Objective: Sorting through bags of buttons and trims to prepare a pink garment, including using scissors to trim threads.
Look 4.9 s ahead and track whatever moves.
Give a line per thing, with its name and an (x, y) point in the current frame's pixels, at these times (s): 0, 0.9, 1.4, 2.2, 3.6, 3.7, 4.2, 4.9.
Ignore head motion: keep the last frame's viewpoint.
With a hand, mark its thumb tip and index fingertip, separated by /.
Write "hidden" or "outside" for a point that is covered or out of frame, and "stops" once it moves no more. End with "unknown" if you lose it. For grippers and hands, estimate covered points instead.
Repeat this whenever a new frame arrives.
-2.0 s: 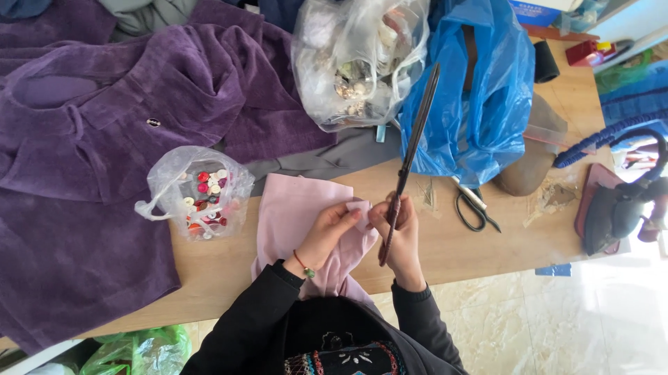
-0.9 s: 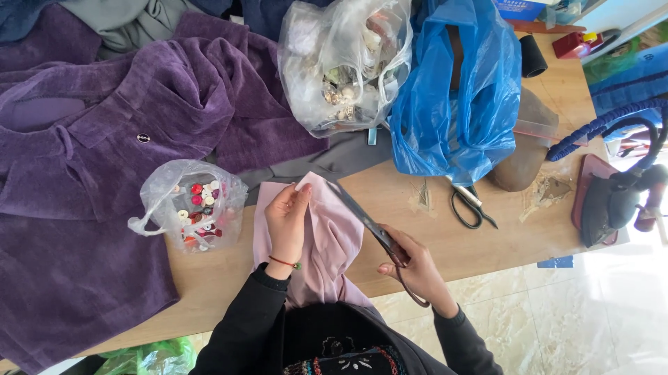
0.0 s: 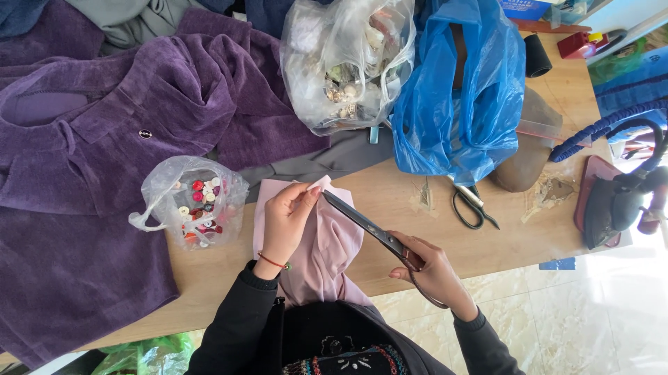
large tailor's shears: (384, 237) (384, 248) (378, 248) (376, 192) (383, 175) (386, 175) (406, 210) (427, 190)
left hand: (316, 190)/(322, 189) (325, 193)/(328, 196) (321, 196)/(324, 195) (349, 209)/(351, 206) (340, 202)/(346, 204) (330, 198)/(334, 204) (318, 244)/(315, 240) (318, 247)/(313, 240)
right hand: (387, 274)/(389, 233) (391, 279)/(380, 243) (391, 272)/(372, 247) (352, 206)/(361, 201) (359, 196)/(367, 195) (364, 195)/(372, 193) (401, 227)/(417, 222) (412, 204)/(433, 178)

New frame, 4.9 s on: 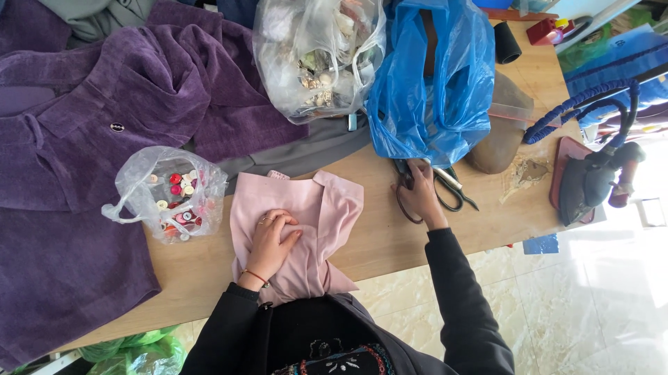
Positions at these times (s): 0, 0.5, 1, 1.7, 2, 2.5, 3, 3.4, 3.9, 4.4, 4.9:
pink garment: (304, 234) (304, 234) (290, 239) (316, 296) (330, 294) (305, 234) (312, 229) (304, 227) (305, 224) (294, 228) (235, 239)
small clear bag of buttons: (172, 195) (172, 195) (172, 195) (172, 195) (172, 195) (172, 195) (172, 195) (172, 195) (172, 195) (172, 195) (166, 183)
left hand: (299, 232)/(295, 225) (283, 217)/(275, 200) (264, 201)/(250, 173) (254, 317)/(246, 315) (259, 307)/(249, 308) (265, 166)/(254, 174) (313, 231)/(318, 221) (319, 231)/(317, 232) (308, 183)/(307, 186) (307, 229)/(306, 211) (158, 207)/(157, 206)
right hand: (392, 186)/(411, 161) (395, 184)/(401, 151) (350, 223)/(348, 195) (405, 294)/(402, 257) (436, 285)/(423, 271) (373, 160)/(370, 164) (343, 168)/(340, 159) (316, 248)/(318, 239) (320, 246)/(317, 242) (300, 225)/(302, 198) (162, 211)/(149, 198)

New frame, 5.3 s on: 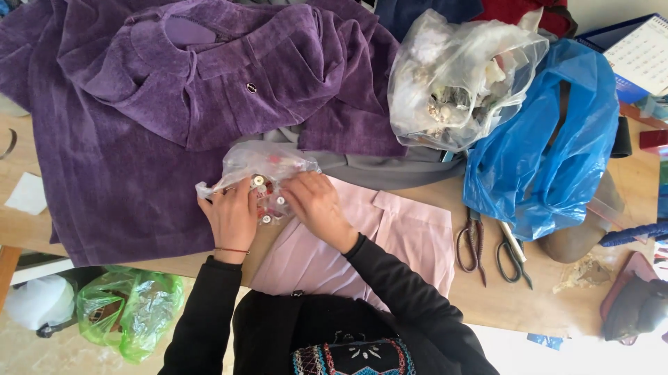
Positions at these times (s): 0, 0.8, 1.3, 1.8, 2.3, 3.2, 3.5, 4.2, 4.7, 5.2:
small clear bag of buttons: (263, 179) (269, 185) (277, 181) (283, 171) (286, 177) (304, 168) stops
left hand: (256, 193)/(250, 183) (274, 216)/(256, 201) (278, 210)/(262, 184) (284, 204)/(280, 185) (285, 197)/(268, 172) (303, 164)/(305, 155) (299, 168)/(302, 164) (316, 162)/(315, 160) (310, 162)/(307, 161) (308, 161)/(307, 161)
right hand: (276, 196)/(280, 189) (298, 205)/(293, 191) (298, 195)/(304, 184) (304, 200)/(294, 196) (307, 194)/(310, 176) (351, 186)/(355, 172) (350, 190)/(356, 176) (350, 195)/(354, 180) (343, 200)/(346, 187) (343, 200)/(346, 188)

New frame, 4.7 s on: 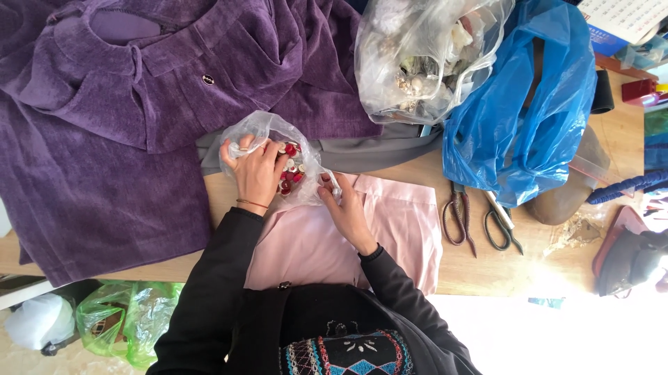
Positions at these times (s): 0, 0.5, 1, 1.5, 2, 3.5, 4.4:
small clear bag of buttons: (280, 159) (279, 161) (278, 161) (266, 158) (269, 156) (257, 175) (257, 182)
left hand: (283, 154)/(280, 152) (281, 153)/(280, 152) (281, 157)/(281, 151) (359, 186)/(362, 186) (345, 181)/(353, 174) (232, 201)/(239, 182) (255, 216)/(234, 178)
right hand: (319, 189)/(321, 176) (319, 189)/(322, 176) (318, 191)/(321, 178) (310, 234)/(316, 225) (305, 241)/(302, 224) (282, 186)/(276, 175) (281, 190)/(271, 180)

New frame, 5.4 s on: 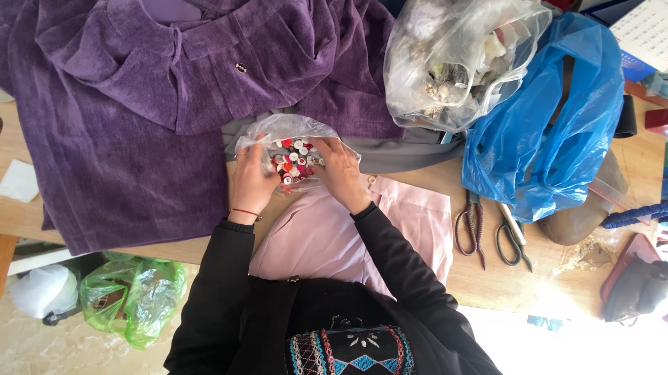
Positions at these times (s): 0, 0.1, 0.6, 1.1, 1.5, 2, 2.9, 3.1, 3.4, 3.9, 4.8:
pale peach button: hidden hidden hidden hidden (270, 144) (334, 195) (370, 183) hidden hidden hidden hidden
left hand: (277, 177)/(263, 134) (275, 175)/(260, 136) (268, 154)/(249, 145) (257, 157)/(246, 148) (256, 158)/(246, 147) (257, 156)/(245, 146) (261, 161)/(245, 148) (279, 180)/(251, 147) (287, 181)/(255, 137) (277, 179)/(270, 171) (293, 177)/(289, 167)
right hand: (314, 170)/(312, 141) (312, 170)/(305, 146) (280, 154)/(268, 143) (272, 153)/(266, 144) (273, 150)/(273, 149) (332, 201)/(329, 196) (384, 183)/(382, 178) (369, 184)/(375, 180) stops

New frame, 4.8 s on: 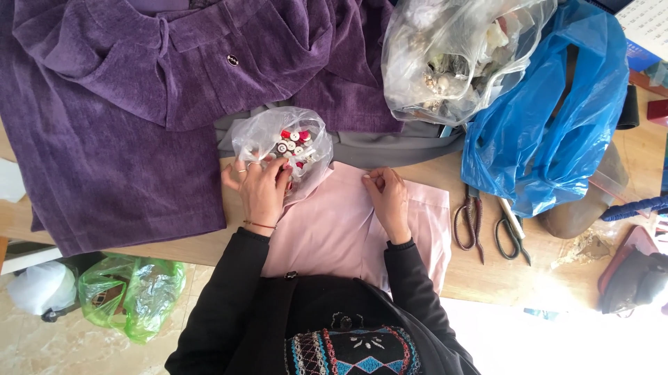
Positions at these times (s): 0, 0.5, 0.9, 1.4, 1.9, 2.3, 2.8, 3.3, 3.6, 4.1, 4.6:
small clear bag of buttons: (283, 151) (283, 151) (283, 151) (283, 151) (283, 151) (283, 151) (283, 151) (273, 157) (270, 155) (277, 160) (283, 163)
pink button: hidden (280, 165) (281, 165) (302, 172) (323, 179) (340, 185) (280, 166) hidden hidden hidden hidden
left hand: (287, 172)/(284, 162) (288, 186)/(283, 186) (279, 177)/(282, 173) (341, 196)/(352, 190) (348, 186)/(347, 177) (340, 188)/(338, 182) (279, 167)/(275, 159) (251, 188)/(245, 161) (245, 190)/(235, 149) (252, 194)/(239, 156) (267, 182)/(254, 175)
right hand: (365, 180)/(372, 179) (366, 179)/(372, 179) (366, 180)/(373, 180) (369, 181)/(375, 180) (368, 181)/(372, 180) (378, 177)/(372, 173) (384, 175)/(379, 169) (291, 200)/(278, 180) (310, 174)/(304, 175) (317, 203)/(313, 186) (306, 169)/(306, 164)

